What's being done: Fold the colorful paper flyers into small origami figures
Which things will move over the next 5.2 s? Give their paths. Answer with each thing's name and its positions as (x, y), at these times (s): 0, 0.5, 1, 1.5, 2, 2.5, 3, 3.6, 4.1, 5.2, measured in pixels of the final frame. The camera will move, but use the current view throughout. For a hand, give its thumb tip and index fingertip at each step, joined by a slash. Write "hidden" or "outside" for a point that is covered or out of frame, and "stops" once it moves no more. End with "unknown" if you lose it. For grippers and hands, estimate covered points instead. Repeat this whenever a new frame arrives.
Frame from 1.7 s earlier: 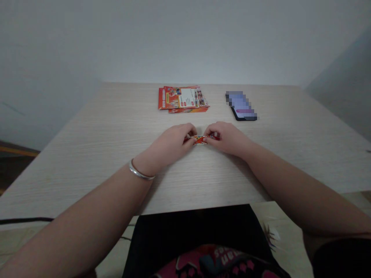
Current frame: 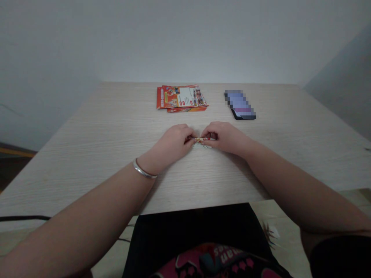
red and white folded paper origami: (200, 141) (200, 138) (201, 136) (199, 137) (198, 137) (201, 137) (203, 134) (204, 134) stops
left hand: (193, 140)/(194, 143) (190, 138)/(192, 142) (191, 138)/(192, 141) (192, 137)/(192, 141) (191, 139)/(191, 142) (191, 142)/(192, 145) (200, 149)/(202, 140) (208, 158)/(208, 137) (208, 156)/(208, 137) (207, 154)/(210, 138)
right hand: (203, 143)/(202, 141) (211, 137)/(208, 138) (211, 135)/(207, 137) (200, 138)/(199, 138) (201, 137)/(201, 137) (207, 140)/(205, 141) (209, 134)/(207, 136) (210, 131)/(207, 132) (212, 131)/(210, 132) (212, 126)/(208, 124)

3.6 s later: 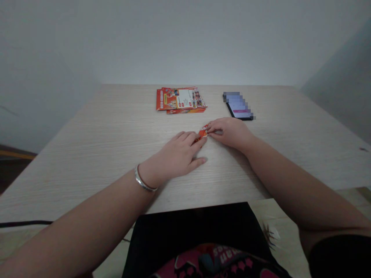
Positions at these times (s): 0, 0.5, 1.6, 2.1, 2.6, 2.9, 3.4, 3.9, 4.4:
red and white folded paper origami: (202, 137) (202, 138) (202, 139) (201, 140) (201, 141) (200, 141) stops
left hand: (206, 161)/(206, 140) (206, 158)/(206, 140) (205, 156)/(208, 141) (202, 153)/(207, 142) (196, 151)/(203, 144) (195, 148)/(199, 142) (194, 148)/(195, 141) (193, 148)/(192, 144) (193, 144)/(191, 145)
right hand: (208, 134)/(206, 135) (210, 133)/(208, 134) (210, 128)/(206, 127) (206, 133)/(199, 127) (203, 138)/(197, 133) (206, 138)/(199, 138) (203, 143)/(202, 144) stops

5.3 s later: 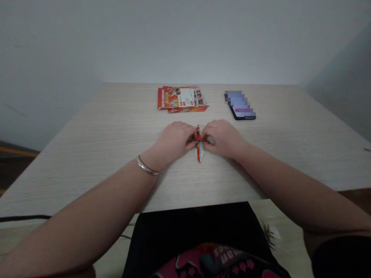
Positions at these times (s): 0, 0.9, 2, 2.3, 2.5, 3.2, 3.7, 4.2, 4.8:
right hand: (203, 142)/(202, 141) (204, 141)/(205, 142) (201, 135)/(204, 135) (200, 135)/(204, 133) (200, 135)/(202, 131) (199, 134)/(199, 133) (199, 139)/(200, 133) (199, 139)/(203, 136) (200, 139)/(203, 136)

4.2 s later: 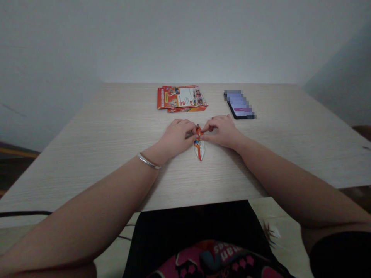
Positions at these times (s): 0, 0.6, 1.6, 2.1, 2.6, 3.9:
red and white folded paper origami: (199, 142) (199, 142) (200, 143) (197, 136) (198, 132) (197, 136)

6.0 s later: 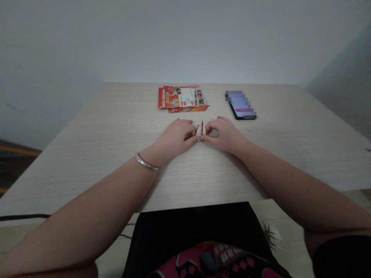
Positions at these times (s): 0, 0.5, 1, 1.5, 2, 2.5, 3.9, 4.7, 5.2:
left hand: (198, 139)/(192, 142) (197, 136)/(193, 140) (199, 137)/(193, 138) (198, 137)/(197, 131) (198, 137)/(198, 132) (198, 136)/(200, 136) (196, 136)/(197, 128) (194, 134)/(194, 122) (198, 135)/(193, 136)
right hand: (201, 137)/(204, 138) (199, 135)/(203, 136) (200, 135)/(204, 138) (200, 135)/(203, 132) (201, 135)/(201, 136) (200, 135)/(201, 136) (197, 138)/(198, 127) (194, 134)/(195, 120) (195, 131)/(199, 129)

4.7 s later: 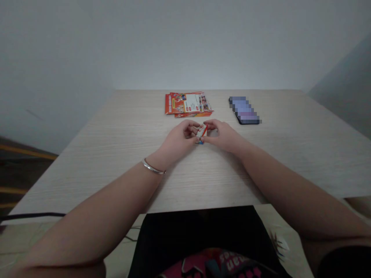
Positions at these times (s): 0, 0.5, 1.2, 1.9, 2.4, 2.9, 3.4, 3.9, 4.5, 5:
red and white folded paper origami: (201, 134) (204, 135) (203, 141) (200, 129) (200, 130) (201, 131) (200, 132) (199, 133) (199, 134) (198, 131)
left hand: (200, 139)/(200, 128) (203, 141)/(199, 142) (203, 145)/(194, 152) (199, 136)/(191, 143) (201, 139)/(199, 142) (199, 140)/(197, 143) (200, 141)/(198, 142) (198, 138)/(197, 139) (199, 138)/(200, 131) (198, 137)/(198, 133)
right hand: (200, 139)/(200, 126) (201, 137)/(205, 135) (200, 131)/(206, 136) (200, 135)/(204, 133) (202, 137)/(206, 134) (197, 146)/(203, 139) (198, 145)/(203, 140) (201, 139)/(204, 138) (200, 140)/(203, 141) (200, 138)/(205, 134)

